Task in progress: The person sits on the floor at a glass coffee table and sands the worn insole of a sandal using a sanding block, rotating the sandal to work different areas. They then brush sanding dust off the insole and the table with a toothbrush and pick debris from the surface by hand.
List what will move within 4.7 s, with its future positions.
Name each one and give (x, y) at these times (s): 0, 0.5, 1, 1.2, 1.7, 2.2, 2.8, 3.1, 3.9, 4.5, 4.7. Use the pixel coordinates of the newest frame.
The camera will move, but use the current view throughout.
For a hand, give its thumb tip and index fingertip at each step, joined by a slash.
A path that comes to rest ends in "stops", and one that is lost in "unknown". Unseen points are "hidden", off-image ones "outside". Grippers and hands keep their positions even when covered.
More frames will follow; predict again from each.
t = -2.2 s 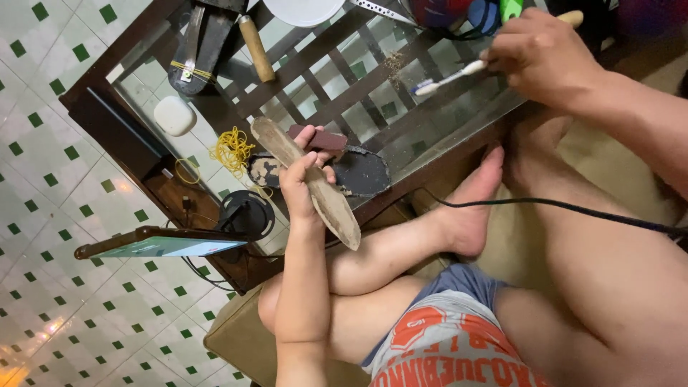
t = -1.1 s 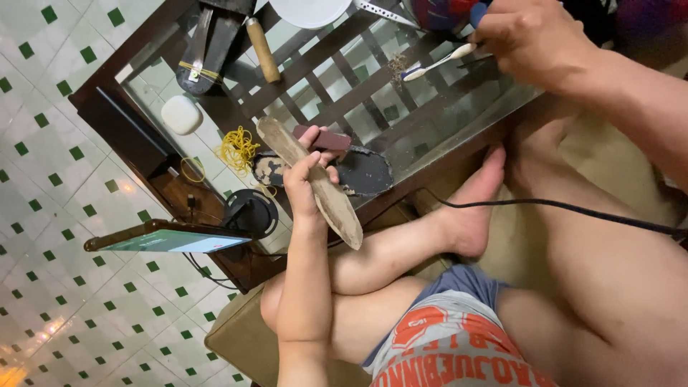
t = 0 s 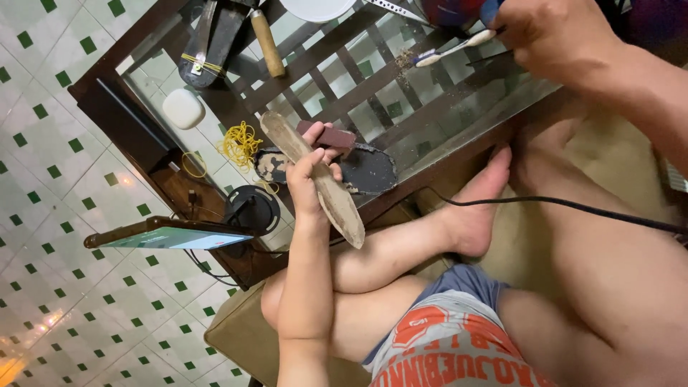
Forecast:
blue and white toothbrush: (475, 40) (476, 43) (477, 43) (472, 68) (456, 82) (460, 78) (462, 77) (460, 77) (437, 80) (451, 88) (450, 86)
maroon sanding block: (328, 135) (329, 136) (330, 137) (331, 137) (330, 137) (331, 138) (318, 134) (282, 123) stops
left hand: (318, 154)/(320, 124) (319, 155)/(320, 125) (320, 156)/(320, 126) (321, 156)/(322, 126) (319, 155)/(320, 125) (321, 156)/(322, 126) (337, 158)/(311, 126) (333, 158)/(293, 130) (397, 111)/(365, 77) (401, 73)/(400, 66) (396, 67)/(395, 62)
right hand: (522, 45)/(495, 27) (515, 43)/(496, 28) (518, 39)/(495, 29) (516, 65)/(499, 57) (485, 86)/(480, 73) (485, 86)/(482, 74) (483, 87)/(478, 91) (479, 85)/(474, 87) (459, 88)/(452, 97) (472, 96)/(465, 98) (469, 92)/(465, 97)

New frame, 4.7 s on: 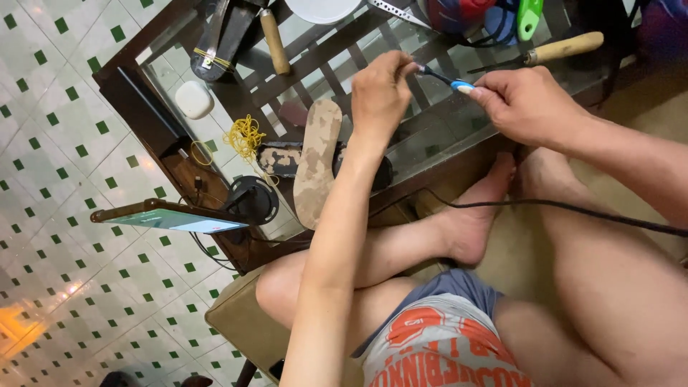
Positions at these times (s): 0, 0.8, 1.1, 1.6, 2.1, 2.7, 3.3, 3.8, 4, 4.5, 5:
blue and white toothbrush: (461, 86) (470, 69) (467, 76) (475, 75) (472, 77) (480, 70) (487, 71) (484, 66) (475, 62) (458, 72) (470, 68)
left hand: (407, 65)/(406, 60) (387, 74)/(391, 42) (416, 65)/(407, 59) (378, 69)/(390, 56) (407, 58)/(399, 60) (362, 69)/(386, 27) (363, 87)/(364, 34) (361, 85)/(361, 54) (381, 76)/(376, 81) (359, 155)/(366, 155) (339, 164)/(344, 159)
right hand: (480, 93)/(477, 98) (487, 80)/(493, 83) (484, 87)/(491, 87) (491, 85)/(498, 82) (489, 88)/(492, 84) (496, 83)/(500, 77) (506, 84)/(506, 76) (506, 81)/(503, 70) (495, 84)/(492, 63) (480, 87)/(482, 77) (486, 91)/(488, 72)

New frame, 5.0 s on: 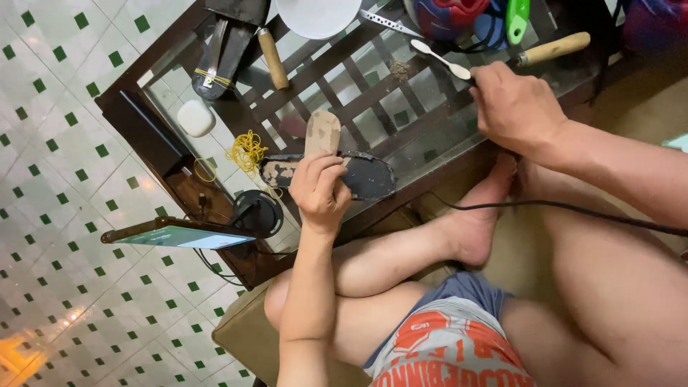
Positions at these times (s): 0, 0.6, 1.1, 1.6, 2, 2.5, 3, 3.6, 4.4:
blue and white toothbrush: (460, 72) (455, 80) (449, 67) (434, 57) (417, 56) (431, 66) (417, 92) (441, 92) (456, 75)
left hand: (337, 173)/(342, 168) (335, 172)/(339, 168) (332, 175)/(337, 173) (338, 186)/(344, 178) (343, 178)/(351, 168) (340, 159)/(342, 152) (363, 156)/(371, 171) (353, 163)/(375, 172) (360, 173)/(367, 173)
right hand: (477, 93)/(478, 75) (475, 96)/(472, 77) (468, 86)/(467, 68) (456, 78)/(456, 64) (446, 76)/(444, 63) (464, 84)/(462, 72) (452, 111)/(445, 105) (473, 111)/(467, 106) (487, 87)/(478, 72)

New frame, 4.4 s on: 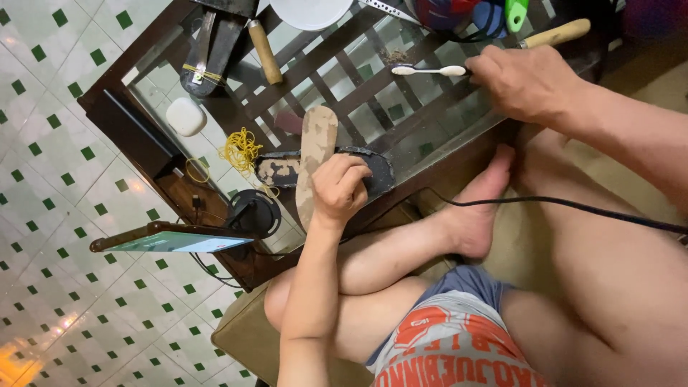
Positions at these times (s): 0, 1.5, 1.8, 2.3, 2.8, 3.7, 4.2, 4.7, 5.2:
blue and white toothbrush: (451, 71) (424, 78) (444, 106) (456, 86) (460, 74) (459, 74) (451, 86) (451, 79) (461, 70)
left hand: (358, 173)/(364, 173) (351, 166)/(371, 177) (350, 167)/(370, 177) (360, 173)/(365, 174) (360, 175)/(367, 173) (361, 176)/(366, 175) (393, 116)/(390, 82) (406, 77)/(395, 82) (370, 57)/(350, 81)
right hand: (483, 83)/(475, 68) (442, 102)/(449, 100) (473, 119)/(471, 111) (493, 93)/(476, 76) (496, 78)/(486, 67) (497, 72)/(478, 59) (484, 80)/(470, 75) (488, 72)/(469, 68) (501, 66)/(481, 59)

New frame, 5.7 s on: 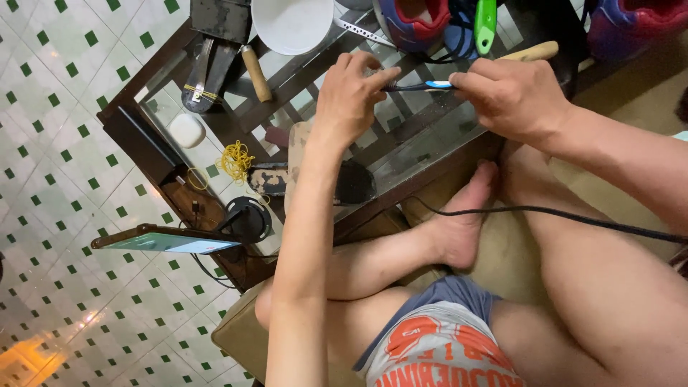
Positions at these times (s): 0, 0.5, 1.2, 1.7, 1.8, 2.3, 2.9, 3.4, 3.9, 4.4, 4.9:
blue and white toothbrush: (437, 85) (430, 88) (431, 83) (439, 85) (434, 86) (429, 89) (436, 79) (438, 74) (443, 78) (451, 77) (450, 80)
left hand: (373, 90)/(393, 68) (375, 96)/(368, 84) (385, 89)/(385, 82) (371, 66)/(354, 85) (376, 72)/(364, 79) (374, 79)/(372, 97) (356, 56)/(343, 83) (356, 97)/(322, 61) (361, 103)/(342, 56) (361, 105)/(340, 51) (386, 95)/(346, 55)
right hand: (471, 85)/(455, 75) (469, 85)/(445, 78) (471, 80)/(446, 72) (480, 81)/(454, 74) (474, 82)/(448, 74) (470, 83)/(444, 76) (466, 86)/(457, 74) (465, 86)/(462, 80) (471, 89)/(465, 83) (478, 89)/(472, 83) (477, 93)/(471, 86)

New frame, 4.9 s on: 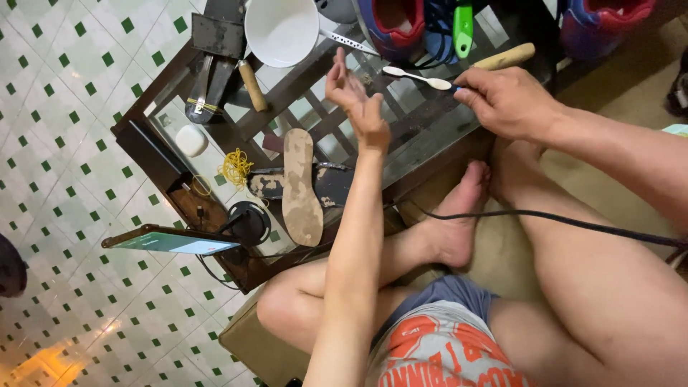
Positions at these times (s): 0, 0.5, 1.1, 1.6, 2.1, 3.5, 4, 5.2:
blue and white toothbrush: (439, 84) (412, 107) (419, 83) (416, 105) (425, 102) (453, 97) (500, 88) (500, 103)
left hand: (379, 101)/(339, 66) (309, 113)/(319, 93) (345, 80)/(333, 61) (373, 75)/(366, 72) (354, 66)/(348, 80) (375, 111)/(345, 66) (419, 101)/(424, 71) (370, 77)/(348, 68)
right hand: (465, 95)/(460, 89) (435, 123)/(432, 110) (440, 102)/(436, 105) (433, 111)/(420, 126) (440, 109)/(426, 122) (473, 108)/(465, 121) (522, 110)/(511, 106) (521, 124)/(511, 116)

